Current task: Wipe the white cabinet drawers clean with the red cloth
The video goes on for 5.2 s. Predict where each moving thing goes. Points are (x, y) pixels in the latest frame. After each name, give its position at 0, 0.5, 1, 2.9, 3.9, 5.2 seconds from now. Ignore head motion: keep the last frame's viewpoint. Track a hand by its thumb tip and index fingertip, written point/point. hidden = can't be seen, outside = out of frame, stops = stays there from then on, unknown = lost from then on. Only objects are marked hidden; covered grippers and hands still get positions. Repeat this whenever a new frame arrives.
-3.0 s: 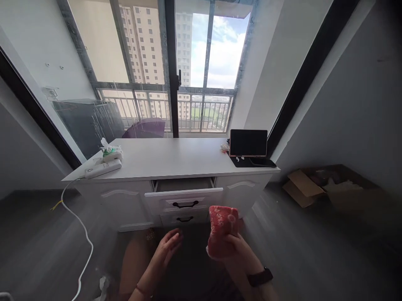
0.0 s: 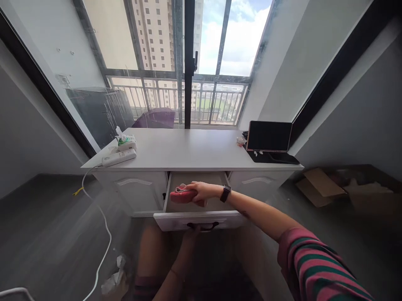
red cloth: (185, 196) (166, 220) (227, 218) (181, 240) (173, 223) (179, 271)
white drawer with black handle: hidden (214, 224) (201, 223) (203, 220) (204, 220) (198, 187)
right hand: (195, 203)/(182, 194) (176, 229)/(167, 226) (234, 228)/(223, 224) (184, 242)/(179, 242) (206, 235)/(202, 228) (202, 193)/(199, 191)

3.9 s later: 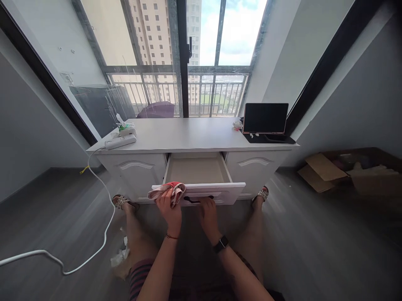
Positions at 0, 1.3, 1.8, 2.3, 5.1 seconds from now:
red cloth: (168, 192) (175, 234) (185, 231) (196, 227) (184, 236)
white drawer with black handle: (199, 193) (195, 168) (194, 162) stops
white drawer with black handle: hidden (194, 181) (194, 181) (194, 181) (196, 201)
left hand: (175, 195)/(174, 189) (171, 220)/(168, 215) unknown
right hand: (200, 206)/(197, 200) (198, 173)/(196, 172) (195, 168)/(195, 164) (202, 222)/(194, 218) (199, 219)/(197, 205)

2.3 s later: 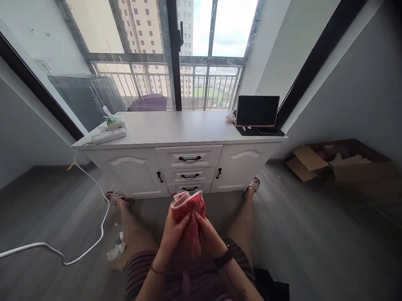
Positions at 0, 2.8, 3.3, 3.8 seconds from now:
red cloth: (190, 217) (178, 227) (179, 238) (181, 196)
white drawer with black handle: (190, 175) (190, 194) (191, 203) (194, 200)
left hand: (190, 211)/(184, 199) (176, 223)/(174, 219) (180, 236)/(175, 229) (184, 201)/(180, 197)
right hand: (196, 213)/(188, 209) (194, 210)/(192, 198) (200, 223)/(193, 209) (192, 211)/(187, 208)

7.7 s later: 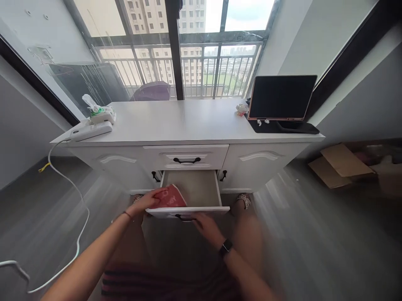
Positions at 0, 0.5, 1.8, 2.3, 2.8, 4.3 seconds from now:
red cloth: (170, 198) (128, 237) (212, 219) (169, 220) (175, 214) (158, 244)
white drawer with black handle: (187, 212) (186, 216) (189, 211) (190, 211) (190, 212) (188, 196)
left hand: (157, 202)/(165, 192) (138, 238)/(118, 233) (215, 219)/(214, 214) (174, 215)/(173, 215) (188, 217)/(182, 212) (145, 245)/(146, 242)
right hand: (194, 221)/(189, 217) (219, 207)/(218, 202) (230, 198)/(222, 206) (228, 199)/(223, 208) (228, 199)/(223, 208) (188, 205)/(187, 202)

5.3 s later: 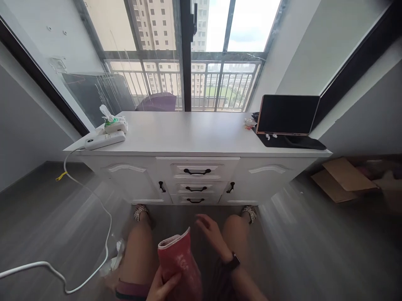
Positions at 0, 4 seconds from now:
right hand: (197, 221)/(195, 217) (197, 182)/(196, 176)

